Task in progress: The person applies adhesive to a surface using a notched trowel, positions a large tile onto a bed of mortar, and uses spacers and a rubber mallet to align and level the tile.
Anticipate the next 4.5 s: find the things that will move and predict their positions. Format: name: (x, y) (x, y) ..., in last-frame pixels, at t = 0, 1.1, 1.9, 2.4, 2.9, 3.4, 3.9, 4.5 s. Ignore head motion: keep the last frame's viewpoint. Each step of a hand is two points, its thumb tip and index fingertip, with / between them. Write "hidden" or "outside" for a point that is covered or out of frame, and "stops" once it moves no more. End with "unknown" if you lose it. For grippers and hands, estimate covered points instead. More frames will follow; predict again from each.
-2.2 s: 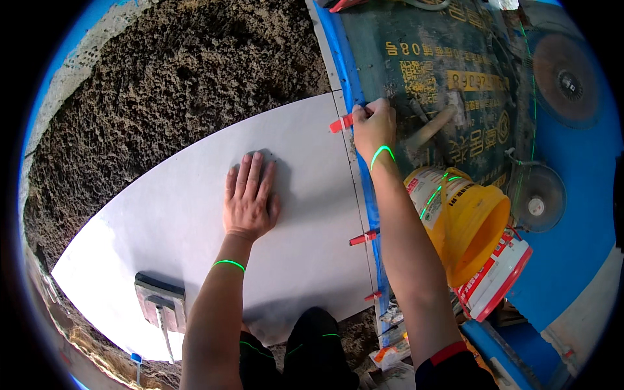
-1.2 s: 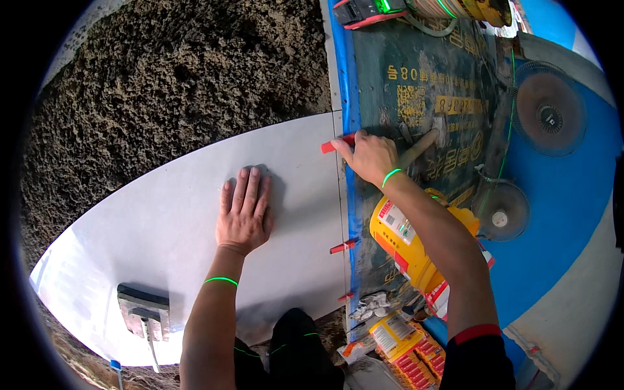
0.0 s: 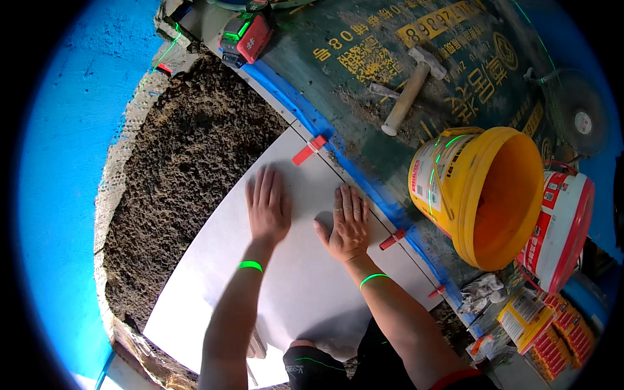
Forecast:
white-headed rubber mallet: hidden (497, 310) (493, 293) (443, 342) (448, 346) (441, 342) (435, 331) (431, 335)
left hand: (287, 199)/(276, 170) (299, 266)/(285, 246) (365, 298)/(368, 281) (384, 287)/(415, 269) (390, 282)/(417, 272) (392, 280)/(417, 272) (392, 277)/(416, 265) (389, 282)/(417, 268)
right hand: (317, 222)/(339, 190) (326, 282)/(331, 259) (476, 293)/(477, 292) (418, 336)/(417, 335) (412, 332)/(412, 329) (410, 328)/(410, 327) (411, 321)/(412, 321) (412, 329)/(411, 331)

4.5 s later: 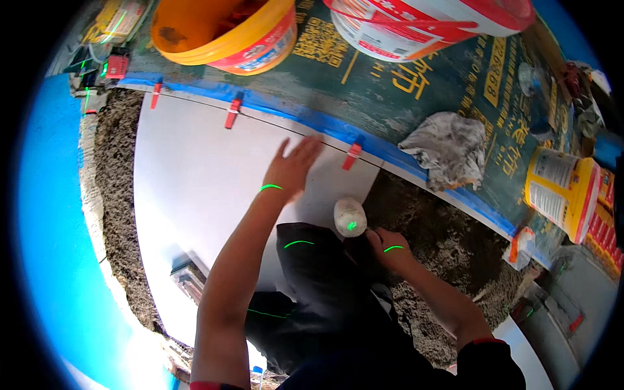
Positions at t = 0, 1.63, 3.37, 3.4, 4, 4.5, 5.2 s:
white-headed rubber mallet: (355, 221) (180, 162) (274, 225) (277, 211) (272, 214) (288, 206) (278, 199)
left hand: (295, 174)/(320, 143) (305, 147)/(300, 127) (254, 157)/(282, 130) (255, 157)/(283, 130) (255, 157)/(281, 132) (252, 157)/(283, 125) (251, 159)/(281, 124)
right hand: (368, 233)/(376, 238) (213, 160)/(237, 155) (299, 225)/(318, 222) (300, 223)/(319, 220) (298, 227)/(320, 224) (308, 219)/(322, 218) (342, 202)/(362, 174)

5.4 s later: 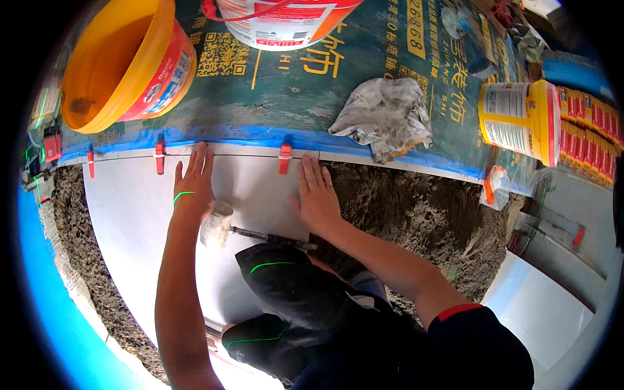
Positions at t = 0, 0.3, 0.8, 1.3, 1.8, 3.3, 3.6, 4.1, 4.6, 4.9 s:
left hand: (198, 194)/(207, 151) (207, 194)/(205, 152) (242, 201)/(237, 159) (245, 201)/(240, 159) (304, 228)/(297, 195) (233, 195)/(226, 170) (149, 198)/(135, 168) (141, 173)/(130, 147) (147, 188)/(128, 160) (147, 192)/(127, 166)
right hand: (291, 199)/(303, 164) (286, 199)/(300, 165) (287, 196)/(297, 166) (357, 123)/(372, 104) (359, 121)/(374, 102) (365, 120)/(374, 100) (371, 121)/(378, 101) (378, 126)/(390, 107) (364, 128)/(377, 108) (366, 125)/(377, 104)

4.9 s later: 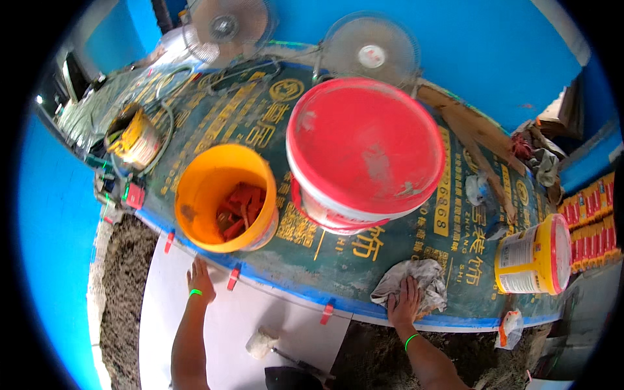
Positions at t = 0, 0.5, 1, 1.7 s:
white-headed rubber mallet: (270, 348) (270, 348) (270, 348) (247, 327)
left hand: (208, 288)/(199, 260) (211, 284)/(203, 258) (210, 339)/(194, 332) (225, 373)/(207, 376)
right hand: (394, 294)/(405, 279) (397, 292)/(407, 278) (401, 287)/(410, 273) (268, 330)/(275, 325)

